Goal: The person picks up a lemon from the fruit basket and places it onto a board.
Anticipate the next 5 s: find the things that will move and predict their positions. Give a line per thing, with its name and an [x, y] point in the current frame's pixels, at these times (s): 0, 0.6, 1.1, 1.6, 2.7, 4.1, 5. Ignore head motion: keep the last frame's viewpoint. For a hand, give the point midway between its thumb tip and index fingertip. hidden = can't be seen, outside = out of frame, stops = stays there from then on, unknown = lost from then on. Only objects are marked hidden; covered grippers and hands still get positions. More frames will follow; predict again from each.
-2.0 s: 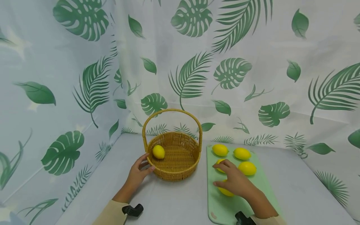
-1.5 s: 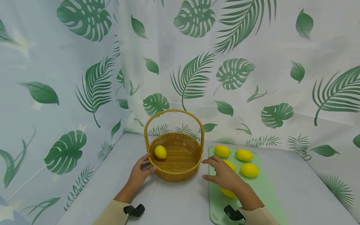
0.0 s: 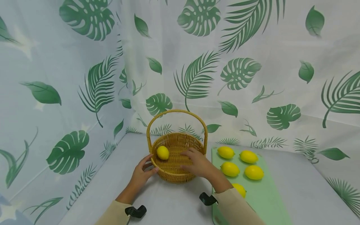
right hand: [186, 159] [182, 157] [176, 154] [176, 152] [170, 148] [168, 147] [167, 149]

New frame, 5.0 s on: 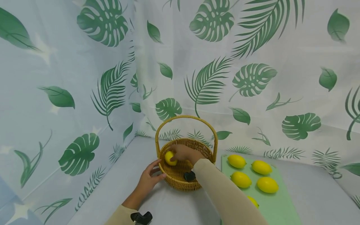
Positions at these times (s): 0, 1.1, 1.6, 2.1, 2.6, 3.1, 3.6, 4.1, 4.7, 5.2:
yellow lemon: [170, 158] [174, 160] [173, 159] [175, 158] [175, 158] [178, 159] [181, 159] [186, 161] [190, 165] [201, 165]
right hand: [175, 155] [176, 160] [177, 161] [179, 160] [180, 159] [183, 160] [185, 161] [190, 162] [193, 166] [204, 167]

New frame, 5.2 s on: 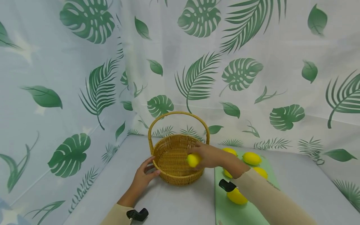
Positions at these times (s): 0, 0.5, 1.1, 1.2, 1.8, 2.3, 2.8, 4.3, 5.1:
yellow lemon: [193, 160] [199, 160] [207, 161] [208, 161] [215, 160] [224, 164] [235, 167] [252, 182] [264, 192]
right hand: [197, 162] [204, 161] [211, 163] [212, 163] [218, 162] [227, 165] [237, 169] [253, 183] [265, 192]

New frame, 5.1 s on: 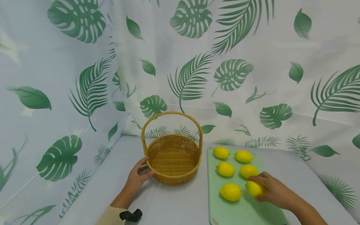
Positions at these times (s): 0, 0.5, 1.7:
yellow lemon: [255, 188] [258, 191] [258, 197]
right hand: [256, 189] [259, 192] [260, 197]

